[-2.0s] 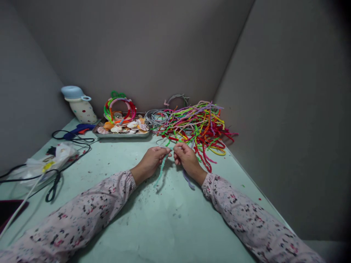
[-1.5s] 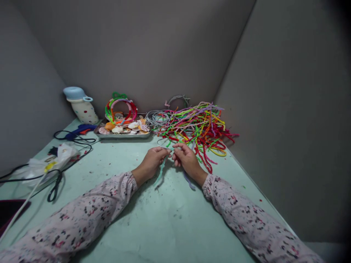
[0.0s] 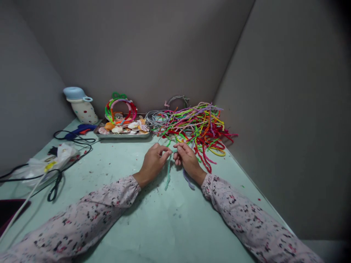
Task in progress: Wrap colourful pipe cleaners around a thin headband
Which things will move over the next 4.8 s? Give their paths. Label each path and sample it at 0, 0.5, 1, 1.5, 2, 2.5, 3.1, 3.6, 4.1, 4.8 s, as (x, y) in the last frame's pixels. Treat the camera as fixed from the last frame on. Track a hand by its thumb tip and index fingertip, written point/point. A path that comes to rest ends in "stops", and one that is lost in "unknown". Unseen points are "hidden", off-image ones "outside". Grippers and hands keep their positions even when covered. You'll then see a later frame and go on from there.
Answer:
mint green pipe cleaner: (169, 167) (171, 168) (176, 166) stops
right hand: (178, 147)/(174, 147) (180, 146)/(175, 145) (176, 147)/(176, 154) stops

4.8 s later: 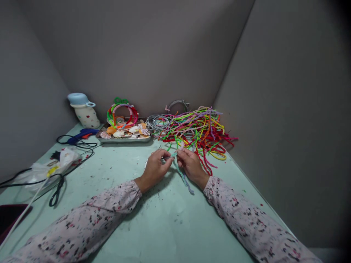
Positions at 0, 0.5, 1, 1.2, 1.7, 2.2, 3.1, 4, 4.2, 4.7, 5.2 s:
mint green pipe cleaner: (178, 168) (176, 165) (174, 162) (174, 161) (174, 156) (170, 151) (170, 144) (173, 140) stops
left hand: (172, 158)/(171, 159) (171, 157)/(172, 155) (170, 155)/(171, 153) (170, 156)/(171, 154) (171, 156)/(170, 149) (171, 154)/(170, 156) stops
right hand: (178, 151)/(178, 158) (182, 148)/(179, 155) (183, 148)/(180, 153) (185, 146)/(181, 152) (185, 146)/(182, 149) (185, 147)/(181, 149) (184, 147)/(180, 149) (183, 148)/(179, 152) stops

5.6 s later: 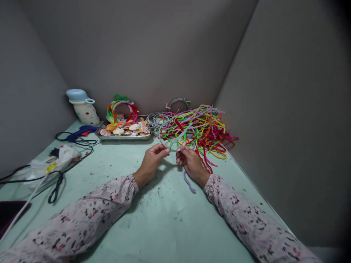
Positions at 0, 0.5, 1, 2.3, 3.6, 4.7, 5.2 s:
mint green pipe cleaner: (178, 137) (178, 137) (178, 137) (174, 136) stops
right hand: (181, 147)/(179, 150) (181, 147)/(178, 151) (181, 147)/(178, 151) (182, 145)/(179, 151) (180, 147)/(179, 151) (175, 152)/(174, 150) (175, 152)/(174, 151)

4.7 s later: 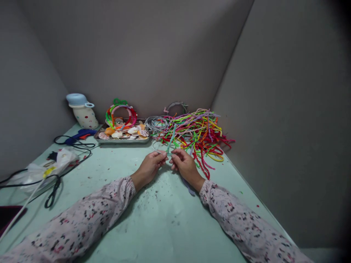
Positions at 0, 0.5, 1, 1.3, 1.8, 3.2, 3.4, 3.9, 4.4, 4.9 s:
mint green pipe cleaner: (172, 140) (170, 140) (171, 141) (171, 140) (171, 141) (168, 140) (168, 140) (166, 142) (166, 144) (168, 150)

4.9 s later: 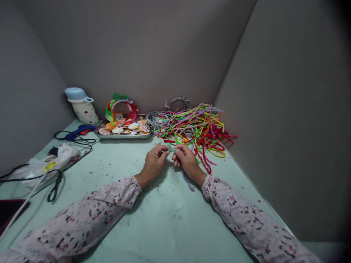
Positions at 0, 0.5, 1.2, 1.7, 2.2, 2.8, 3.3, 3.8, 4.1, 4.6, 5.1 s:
mint green pipe cleaner: (169, 146) (171, 147) (172, 156) (170, 159) (167, 164) (171, 169) stops

